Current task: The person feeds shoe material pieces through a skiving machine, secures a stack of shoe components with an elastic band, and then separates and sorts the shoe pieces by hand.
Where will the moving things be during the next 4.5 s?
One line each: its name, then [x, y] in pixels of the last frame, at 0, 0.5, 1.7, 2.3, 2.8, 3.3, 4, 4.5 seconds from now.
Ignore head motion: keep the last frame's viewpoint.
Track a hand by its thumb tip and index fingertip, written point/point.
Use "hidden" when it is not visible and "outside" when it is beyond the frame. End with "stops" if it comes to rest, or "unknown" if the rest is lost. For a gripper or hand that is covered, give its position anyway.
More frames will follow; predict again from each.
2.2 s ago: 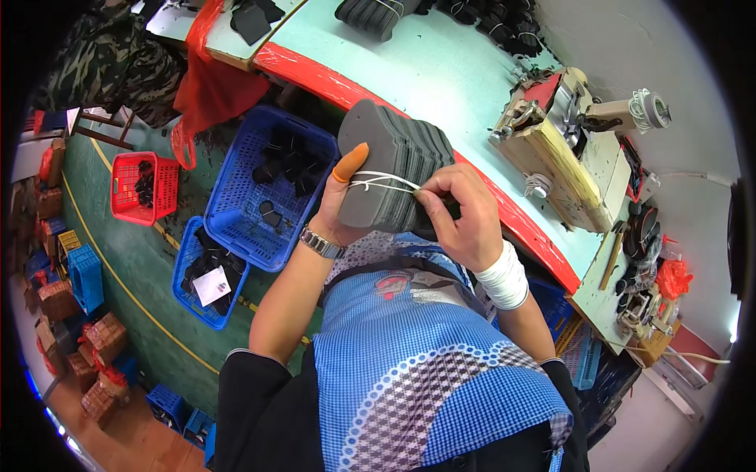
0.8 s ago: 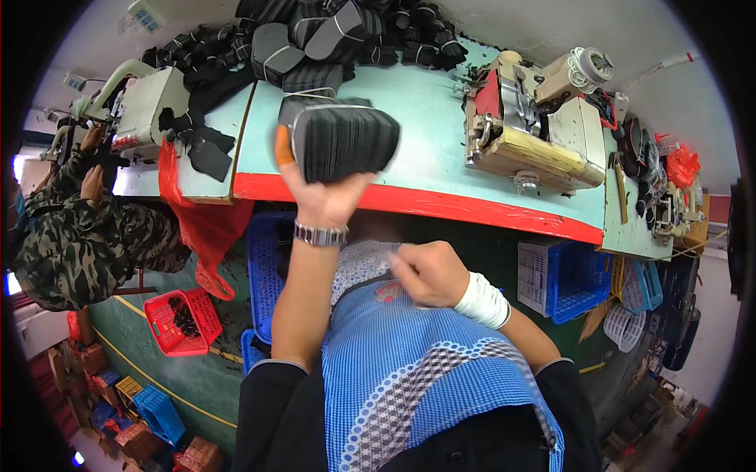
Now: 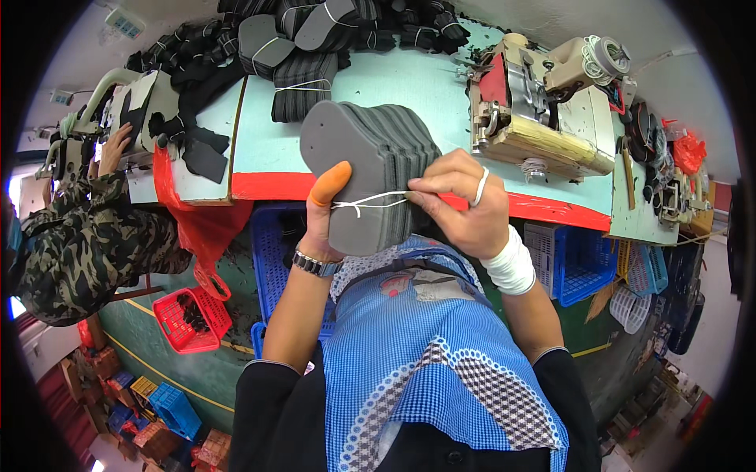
thick stack of dark gray shoe pieces: [371, 175] [388, 168] [371, 151] [351, 129] [378, 104] [385, 100] stops
white elastic band: [372, 202] [388, 190] hidden [403, 201] [447, 196] [454, 192] hidden hidden
white elastic band: hidden hidden [394, 147] [376, 131] [398, 115] [398, 115] [398, 115] [400, 123]
left hand: [328, 164]/[372, 146] [361, 153]/[395, 147] [338, 137]/[373, 124] [339, 121]/[348, 105] [380, 100]/[367, 100] [443, 220]/[443, 206] [423, 225]/[424, 210] [372, 139]/[369, 141]
right hand: [415, 200]/[417, 186] [433, 196]/[435, 187] [389, 231]/[408, 236] [411, 232]/[425, 238] [455, 193]/[437, 164] [446, 176]/[448, 159] [429, 204]/[431, 167] [406, 137]/[427, 103]

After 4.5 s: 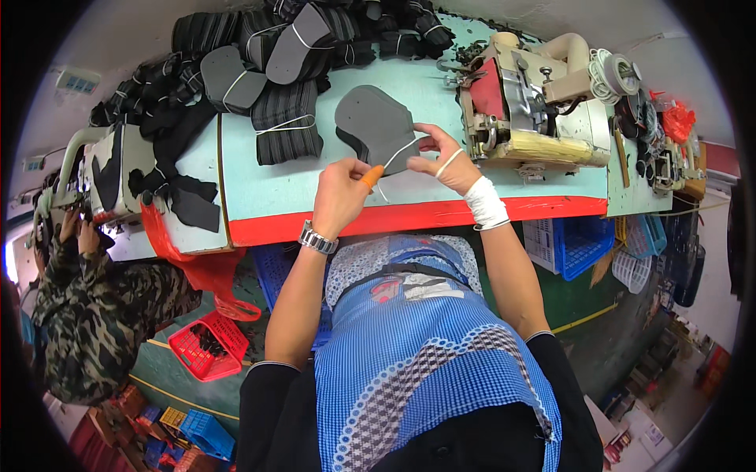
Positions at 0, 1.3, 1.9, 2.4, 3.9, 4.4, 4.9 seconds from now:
thick stack of dark gray shoe pieces: [378, 127] [373, 124] [354, 154] [391, 165] [350, 138] [331, 180] [332, 174]
banded bundle of dark shoe pieces: hidden hidden hidden hidden [434, 90] [434, 90] [421, 73]
left hand: [370, 171]/[366, 171] [369, 128]/[389, 125] [298, 141]/[330, 118] [361, 132]/[404, 167] [364, 151]/[299, 123] [349, 193]/[284, 165] [352, 191]/[284, 167]
right hand: [405, 164]/[419, 119] [392, 155]/[404, 135] [476, 240]/[501, 181] [406, 215]/[413, 119] [381, 152]/[387, 152] [409, 161]/[415, 140] [422, 94]/[434, 40]

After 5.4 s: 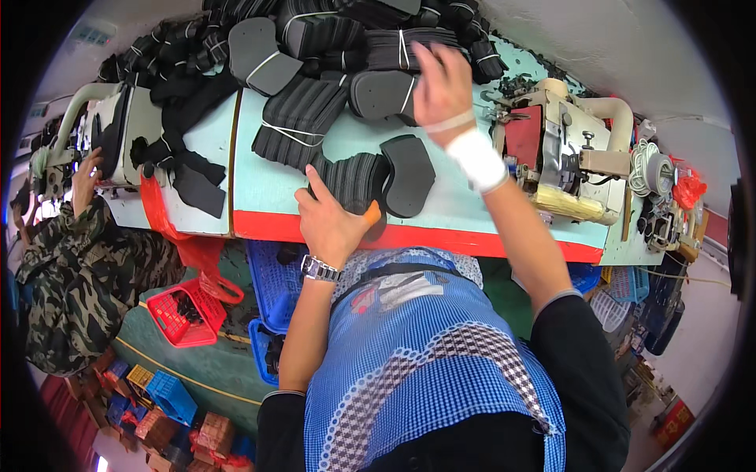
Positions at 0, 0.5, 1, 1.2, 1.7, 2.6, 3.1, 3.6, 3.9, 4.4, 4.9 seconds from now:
thick stack of dark gray shoe pieces: [352, 186] [364, 182] [354, 188] [356, 186] [348, 192] [335, 209] [330, 208] [321, 214] [319, 206] [324, 208] [330, 206]
small stack of black shoe pieces: hidden hidden hidden hidden [441, 160] [451, 175] [451, 175] [445, 173] [448, 179] [444, 179] [436, 184]
small stack of black shoe pieces: hidden hidden hidden hidden hidden [390, 169] [379, 181] stops
left hand: [372, 205]/[306, 168] [385, 204]/[315, 164] [374, 201]/[305, 162] [373, 195]/[302, 163] [364, 206]/[293, 179] [355, 222]/[295, 188] [335, 209]/[287, 194] [338, 219]/[286, 197] [331, 218]/[283, 194] [334, 211]/[285, 193] [323, 210]/[292, 197]
right hand: [419, 89]/[417, 58] [394, 213]/[407, 189] [387, 214]/[384, 188] [388, 197]/[385, 202] [419, 196]/[440, 164] [385, 207]/[387, 184] [358, 204]/[364, 209] [454, 184]/[457, 168] [333, 237]/[350, 197] [392, 197]/[390, 175] [352, 206]/[367, 210]

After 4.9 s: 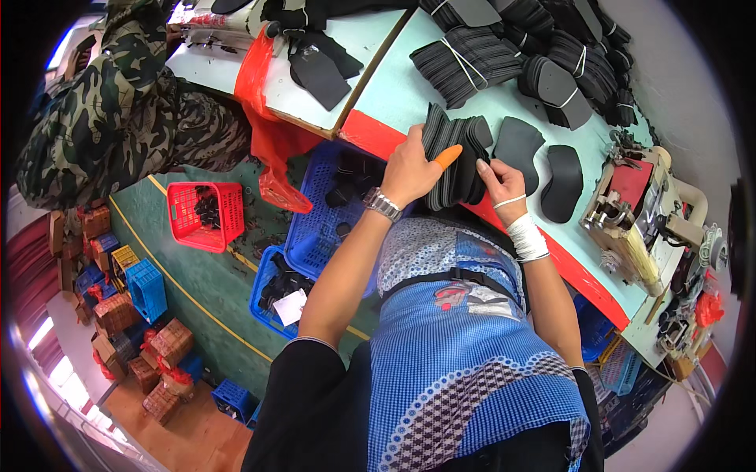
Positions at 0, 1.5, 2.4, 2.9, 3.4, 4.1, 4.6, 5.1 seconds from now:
thick stack of dark gray shoe pieces: [456, 156] [463, 154] [464, 149] [454, 145] [435, 149] [441, 143] [446, 148] [445, 153]
single dark gray shoe piece: hidden hidden [350, 74] [308, 78] stops
left hand: [453, 154]/[422, 129] [448, 151]/[447, 151] [320, 102]/[328, 83] [401, 156]/[391, 142] [448, 175]/[436, 144] [443, 162]/[430, 153] [452, 171]/[428, 150] [451, 163]/[454, 152]
right hand: [476, 165]/[485, 178] [448, 180]/[494, 141] [465, 172]/[495, 133] [449, 169]/[488, 134] [452, 170]/[456, 174] [458, 173]/[458, 162] [486, 189]/[508, 170] [460, 175]/[460, 166]

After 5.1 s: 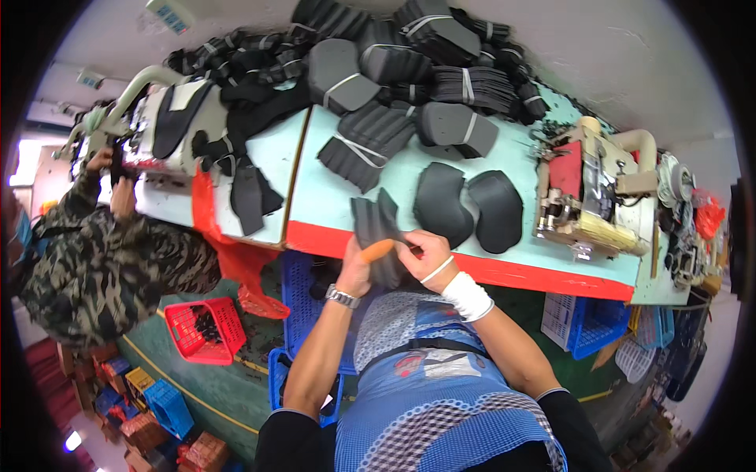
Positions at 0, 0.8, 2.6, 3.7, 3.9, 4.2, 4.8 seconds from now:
thick stack of dark gray shoe pieces: [378, 230] [380, 239] [425, 216] hidden hidden hidden hidden
small stack of black shoe pieces: [497, 210] [497, 210] [497, 210] [494, 198] [494, 195] [500, 216] [587, 306]
small stack of black shoe pieces: [442, 203] [442, 203] [442, 203] [445, 197] [443, 193] [436, 191] [495, 215]
left hand: [384, 238]/[387, 225] [382, 240]/[387, 227] [427, 215]/[431, 208] [450, 212]/[430, 193] [449, 210]/[429, 185] [440, 212]/[407, 175] [597, 338]/[613, 257]
right hand: [396, 245]/[396, 236] [398, 259]/[402, 240] [441, 242]/[450, 220] [486, 205]/[499, 211] [486, 202]/[490, 198] [489, 245]/[525, 217] [601, 309]/[556, 279]

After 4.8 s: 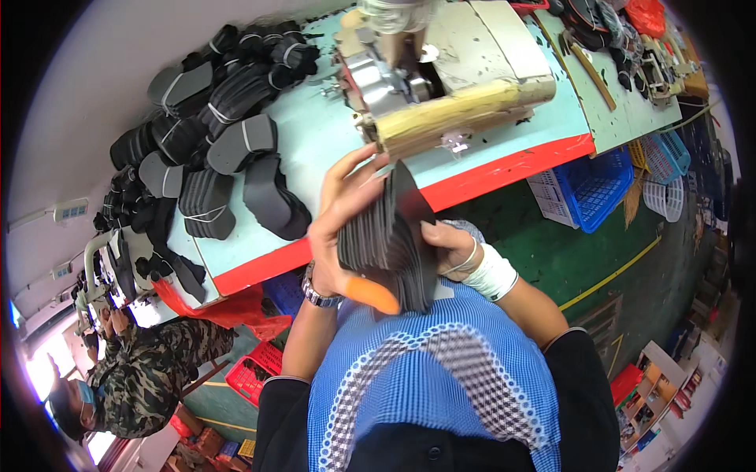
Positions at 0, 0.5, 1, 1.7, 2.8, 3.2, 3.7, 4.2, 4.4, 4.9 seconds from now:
small stack of black shoe pieces: [390, 242] [429, 226] [400, 153] [408, 151] [422, 142] [421, 145] [420, 144] [416, 146] [422, 142] [415, 141]
left hand: [396, 289]/[367, 171] [427, 247]/[420, 166] [380, 113]/[386, 122] [382, 118]/[380, 135] [379, 108]/[382, 125] [377, 113]/[381, 132] [378, 115]/[374, 134] [374, 111]/[361, 136] [381, 110]/[372, 135] [378, 116]/[367, 132]
right hand: [426, 231]/[373, 218] [465, 227]/[406, 206] [431, 173]/[420, 159] [432, 161]/[419, 169] [439, 157]/[429, 157] [437, 160]/[430, 152] [439, 156]/[439, 146] [437, 157]/[441, 144] [438, 158]/[446, 143] [434, 155]/[440, 140]

